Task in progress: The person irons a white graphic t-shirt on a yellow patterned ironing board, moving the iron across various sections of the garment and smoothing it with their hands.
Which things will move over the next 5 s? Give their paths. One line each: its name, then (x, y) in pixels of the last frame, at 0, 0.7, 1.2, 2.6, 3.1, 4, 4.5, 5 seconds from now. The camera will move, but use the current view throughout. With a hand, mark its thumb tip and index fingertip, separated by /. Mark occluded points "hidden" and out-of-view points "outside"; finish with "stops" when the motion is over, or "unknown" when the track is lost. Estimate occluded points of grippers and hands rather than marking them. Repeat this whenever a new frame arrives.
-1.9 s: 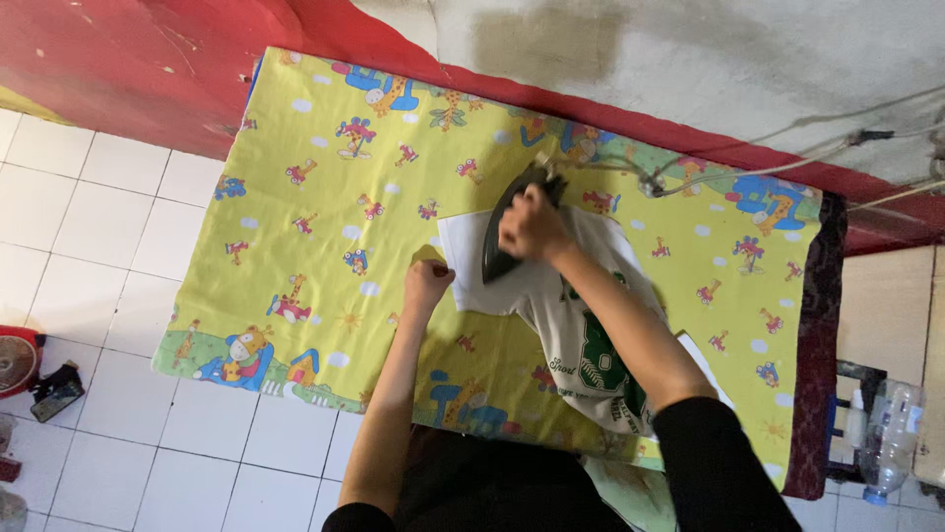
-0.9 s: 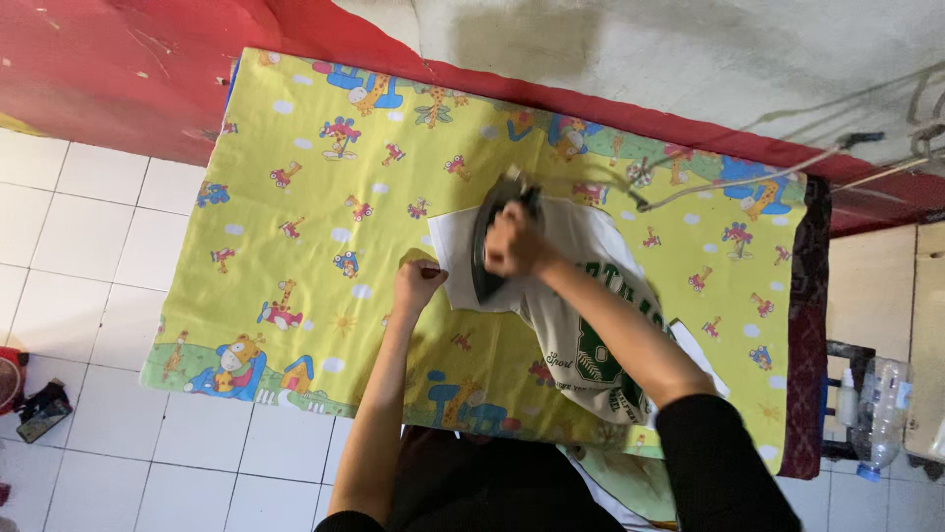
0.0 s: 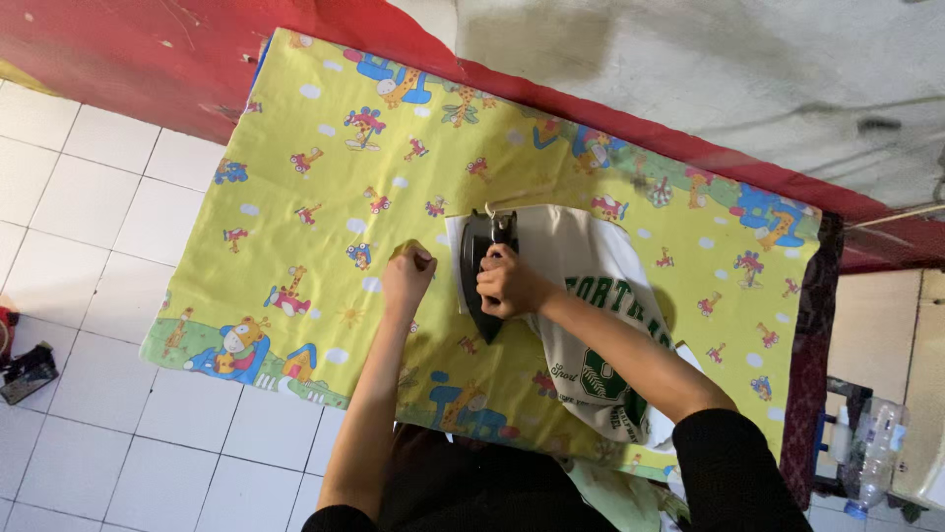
black electric iron: (487, 272) (481, 232) (503, 237) (492, 212) (530, 215) (524, 248) (615, 182) (653, 192)
white t-shirt with green print: (583, 313) (583, 313) (583, 313) (583, 313) (583, 313) (583, 313) (601, 319) (606, 319)
left hand: (431, 261)/(423, 259) (425, 261)/(422, 259) (427, 255)/(420, 255) (420, 249)/(430, 256) (424, 254)/(430, 259) (448, 235)/(441, 233) (463, 228)/(454, 220) (465, 233)/(452, 232)
right hand: (484, 294)/(495, 290) (465, 246)/(477, 245) (490, 248)/(502, 249) (473, 224)/(484, 226) (511, 221)/(521, 223) (508, 264)/(520, 259) (602, 158)/(612, 176) (711, 202)/(695, 206)

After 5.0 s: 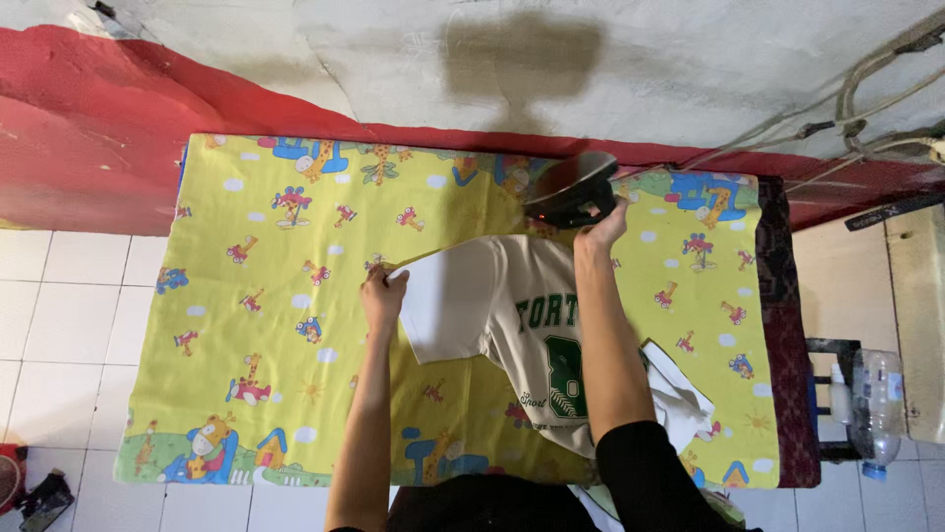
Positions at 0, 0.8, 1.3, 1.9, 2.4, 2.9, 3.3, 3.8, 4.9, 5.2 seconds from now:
black electric iron: (573, 192) (565, 193) (565, 193) (565, 193) (565, 193) (565, 193) (565, 193) (566, 198) (537, 328) (552, 288)
white t-shirt with green print: (543, 328) (546, 347) (667, 338) (714, 345) (654, 328) (631, 338) (632, 334) (637, 327) stops
left hand: (405, 274)/(393, 276) (412, 280)/(404, 281) (539, 254)/(542, 250) (522, 258)/(549, 258) (499, 285)/(485, 268) (489, 309)/(476, 290) (531, 278)/(521, 263) (518, 305)/(523, 281) (479, 299)/(479, 290) (479, 301)/(478, 291)
right hand: (626, 189)/(612, 197) (552, 263)/(565, 263) (767, 290)/(784, 282) (696, 394)/(717, 385) (556, 378)/(555, 352) (524, 410)/(527, 408) (584, 303)/(588, 287) (580, 211)/(592, 203) (515, 363)/(529, 347) (529, 316)/(541, 302)

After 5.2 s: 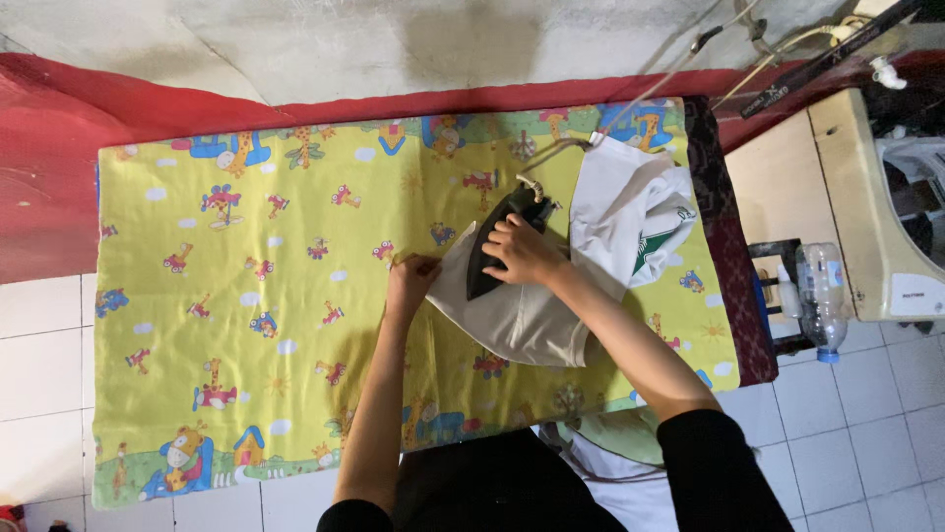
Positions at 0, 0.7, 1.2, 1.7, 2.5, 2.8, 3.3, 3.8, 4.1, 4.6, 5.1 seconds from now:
black electric iron: (503, 241) (492, 275) (497, 261) (496, 252) (457, 291) (493, 237) (485, 289) (490, 272) (535, 171) (516, 137) (554, 145)
white t-shirt with green print: (588, 259) (584, 265) (584, 266) (583, 264) (584, 263) (584, 263) (580, 259) (581, 263) (581, 263) (580, 237) (585, 257)
left hand: (437, 269)/(434, 259) (437, 275)/(430, 266) (433, 277)/(422, 274) (431, 274)/(420, 272) (399, 274)/(392, 275) (381, 274)/(377, 274) (428, 281)/(421, 277) (422, 269)/(416, 268) (424, 252)/(418, 251) (464, 244)/(461, 241) (549, 311)/(548, 307)
right hand: (485, 273)/(495, 257) (472, 302)/(489, 293) (483, 280)/(497, 275) (478, 262)/(492, 261) (433, 299)/(450, 299) (471, 235)/(484, 236) (474, 311)/(488, 306) (470, 297)/(489, 288) (519, 160)/(530, 171) (562, 128)/(556, 137) (580, 159)/(573, 155)

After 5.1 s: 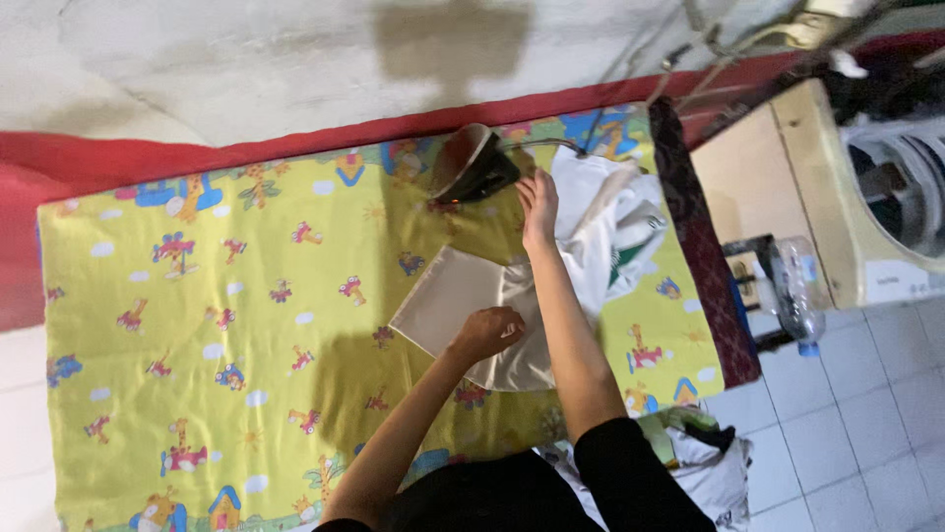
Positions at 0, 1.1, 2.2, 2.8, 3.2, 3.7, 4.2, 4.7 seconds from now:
white t-shirt with green print: (549, 278) (598, 407) outside outside outside (630, 415) outside (759, 451)
left hand: (520, 331)/(520, 326) (490, 372)/(507, 347) (309, 482)/(296, 467) (280, 469)/(271, 441) (410, 321)/(396, 303) (649, 310)/(639, 315) (866, 381)/(884, 357) (562, 273)/(567, 275)
right hand: (542, 173)/(535, 169) (585, 339)/(592, 327) (592, 321)/(604, 282) (720, 319)/(712, 290) (815, 335)/(799, 334) (724, 378)/(724, 367) (798, 430)/(809, 421) (572, 384)/(574, 365)

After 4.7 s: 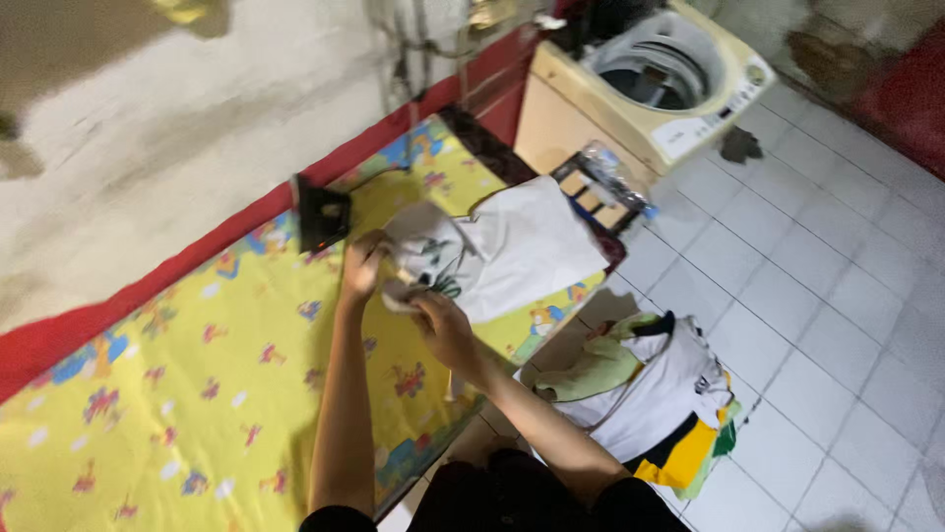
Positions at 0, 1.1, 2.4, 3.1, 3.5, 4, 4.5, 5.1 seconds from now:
white t-shirt with green print: (487, 254) (363, 361) (398, 365) (396, 362) (395, 359) (395, 364) (384, 349) (381, 343)
left hand: (383, 251)/(391, 251) (375, 398)/(367, 389) (402, 462)/(397, 456) (355, 359)/(318, 346) (293, 319)/(272, 317) (321, 320)/(303, 318) (302, 312)/(290, 307) (298, 296)/(293, 296)
right hand: (410, 312)/(404, 299) (406, 352)/(404, 335) (525, 297)/(520, 293) (460, 246)/(465, 237) (436, 224)/(439, 221) (427, 222)/(432, 216) (418, 208)/(417, 201) (347, 216)/(354, 212)

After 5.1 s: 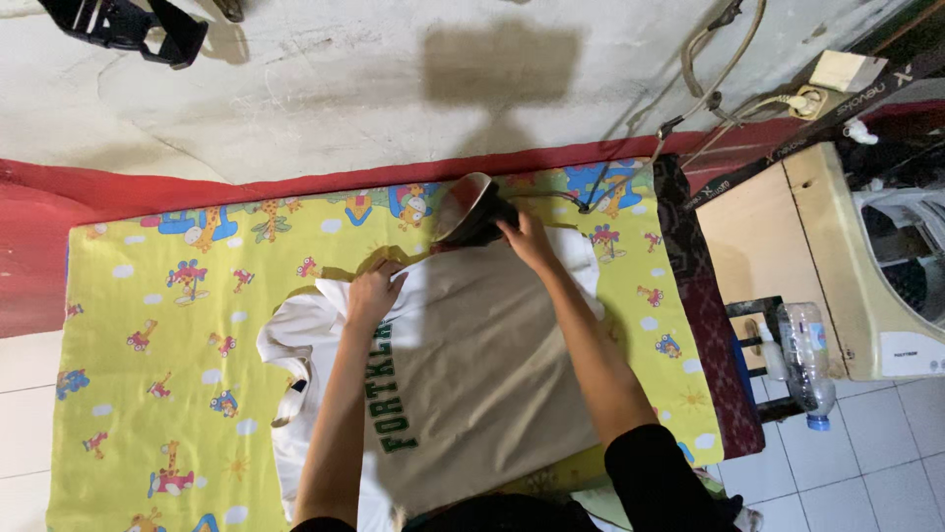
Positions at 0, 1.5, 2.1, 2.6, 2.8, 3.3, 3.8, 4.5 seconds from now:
black electric iron: (475, 213) (577, 180) stops
white t-shirt with green print: (450, 372) (446, 363) (445, 359) (445, 351) (444, 358) (426, 339) (438, 354) (456, 356)
left hand: (405, 275)/(401, 271) (385, 246)/(382, 238) (383, 239)/(380, 240) (442, 264)/(420, 230) (461, 265)/(441, 233) (576, 303)/(575, 267) (605, 416)/(592, 359) (504, 452)/(518, 419)
right hand: (496, 221)/(503, 218) (556, 245)/(560, 230) (545, 227)/(561, 214) (542, 254)/(551, 225) (565, 263)/(576, 242) (575, 347)/(591, 340) (602, 406)/(620, 391) (624, 417)/(640, 402)

